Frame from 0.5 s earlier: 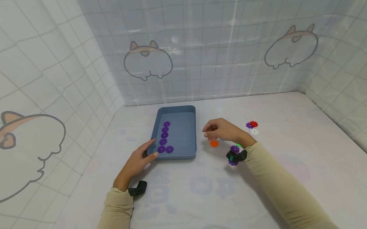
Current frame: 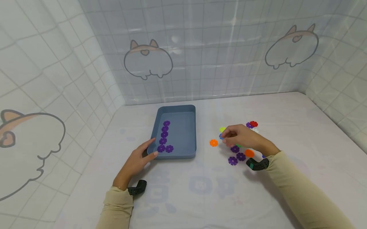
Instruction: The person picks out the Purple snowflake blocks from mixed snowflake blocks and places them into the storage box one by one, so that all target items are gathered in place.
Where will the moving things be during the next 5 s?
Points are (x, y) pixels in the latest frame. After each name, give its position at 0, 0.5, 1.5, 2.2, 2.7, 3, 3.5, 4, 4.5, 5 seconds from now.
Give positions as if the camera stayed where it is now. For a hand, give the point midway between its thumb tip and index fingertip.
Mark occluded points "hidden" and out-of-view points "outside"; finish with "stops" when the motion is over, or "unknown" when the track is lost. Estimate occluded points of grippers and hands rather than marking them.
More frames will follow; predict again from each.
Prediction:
purple snowflake block: (233, 161) (233, 161) (232, 161) (232, 161) (232, 160) (232, 159) (232, 156) (232, 154) (232, 151) (232, 148)
right hand: (218, 141) (227, 149) (227, 159) (227, 163) (227, 163) (228, 160) (228, 156) (228, 152) (227, 149) (228, 146)

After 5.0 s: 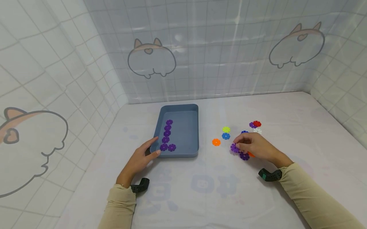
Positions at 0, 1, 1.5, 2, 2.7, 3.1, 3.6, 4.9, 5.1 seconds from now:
purple snowflake block: (235, 148) (236, 145) (233, 142) (231, 138) (221, 135) (217, 135) (216, 134) (211, 133) (209, 132)
right hand: (231, 146) (232, 144) (229, 142) (226, 139) (217, 135) (213, 135) (213, 134) (206, 131) (205, 131)

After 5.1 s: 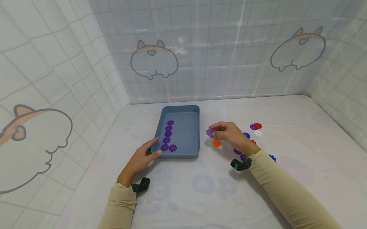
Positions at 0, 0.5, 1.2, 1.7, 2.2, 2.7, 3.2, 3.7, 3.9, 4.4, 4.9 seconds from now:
purple snowflake block: (210, 133) (206, 133) (202, 132) (198, 131) (193, 129) (188, 128) (185, 128) (181, 131) (180, 132) (179, 133) (178, 135)
right hand: (206, 131) (202, 132) (197, 131) (193, 130) (188, 127) (183, 126) (180, 127) (176, 130) (175, 130) (174, 131) (173, 134)

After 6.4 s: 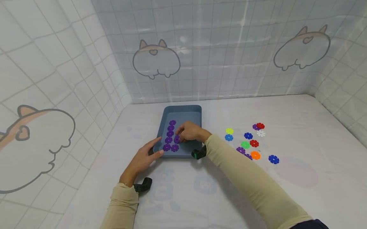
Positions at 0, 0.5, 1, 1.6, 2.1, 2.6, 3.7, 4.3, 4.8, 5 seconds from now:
right hand: (172, 139) (172, 138) (172, 139) (172, 139) (171, 139) (172, 139) (172, 138) (172, 134) (179, 130) (185, 130)

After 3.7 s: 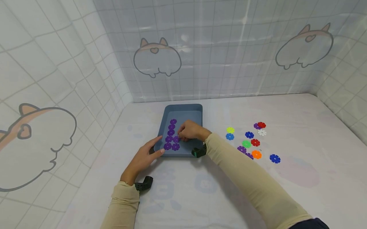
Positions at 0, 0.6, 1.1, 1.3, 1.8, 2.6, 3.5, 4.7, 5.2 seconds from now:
right hand: (173, 137) (173, 133) (180, 129) (186, 128) (202, 130) (228, 136) (243, 150) (242, 158) (244, 156)

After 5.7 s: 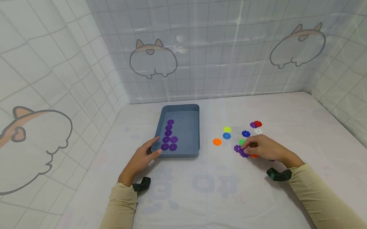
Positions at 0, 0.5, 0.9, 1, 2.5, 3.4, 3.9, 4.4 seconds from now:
purple snowflake block: (244, 153) (244, 149) (243, 147) (243, 147) (244, 139) (232, 135) (225, 133) (219, 131)
right hand: (240, 152) (241, 148) (241, 145) (241, 145) (241, 137) (227, 136) (220, 133) (214, 131)

